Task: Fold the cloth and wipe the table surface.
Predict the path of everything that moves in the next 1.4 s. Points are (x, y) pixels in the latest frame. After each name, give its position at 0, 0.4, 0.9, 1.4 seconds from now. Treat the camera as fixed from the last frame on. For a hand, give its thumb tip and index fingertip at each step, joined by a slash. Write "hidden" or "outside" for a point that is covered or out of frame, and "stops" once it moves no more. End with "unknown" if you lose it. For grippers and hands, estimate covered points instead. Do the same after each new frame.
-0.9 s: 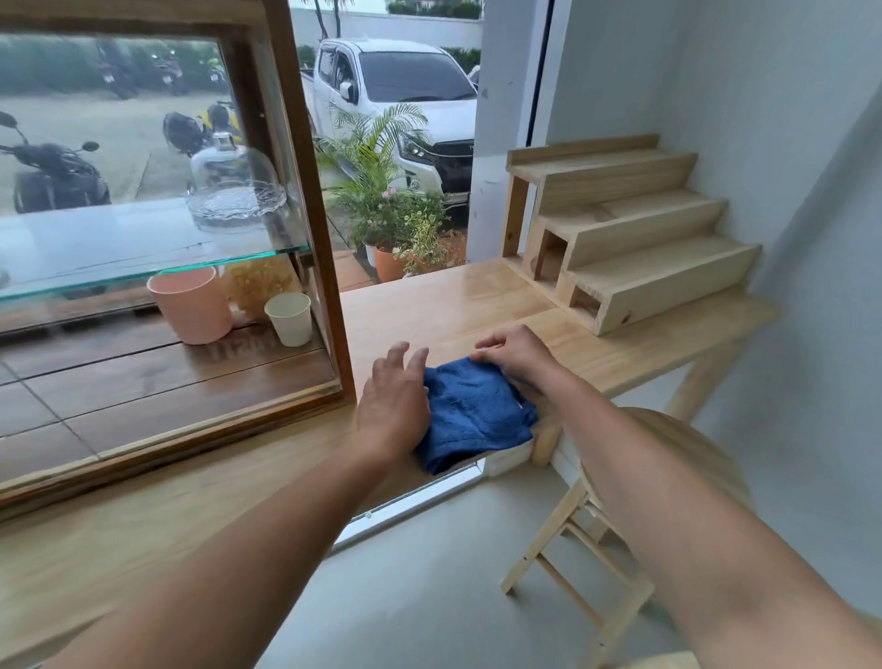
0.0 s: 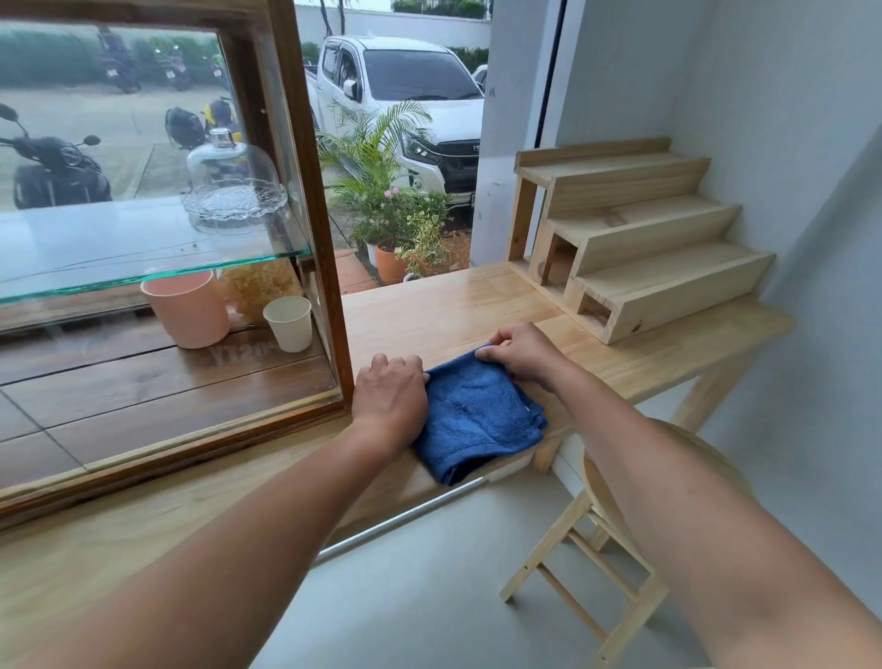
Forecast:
blue cloth: (477, 412) (469, 414) (462, 418) (450, 415)
left hand: (422, 365)/(411, 372) (417, 369)/(417, 350) (478, 420)/(434, 368) (457, 456)/(429, 395)
right hand: (473, 354)/(485, 355) (474, 342)/(484, 346) (462, 374)/(471, 344) (458, 372)/(476, 351)

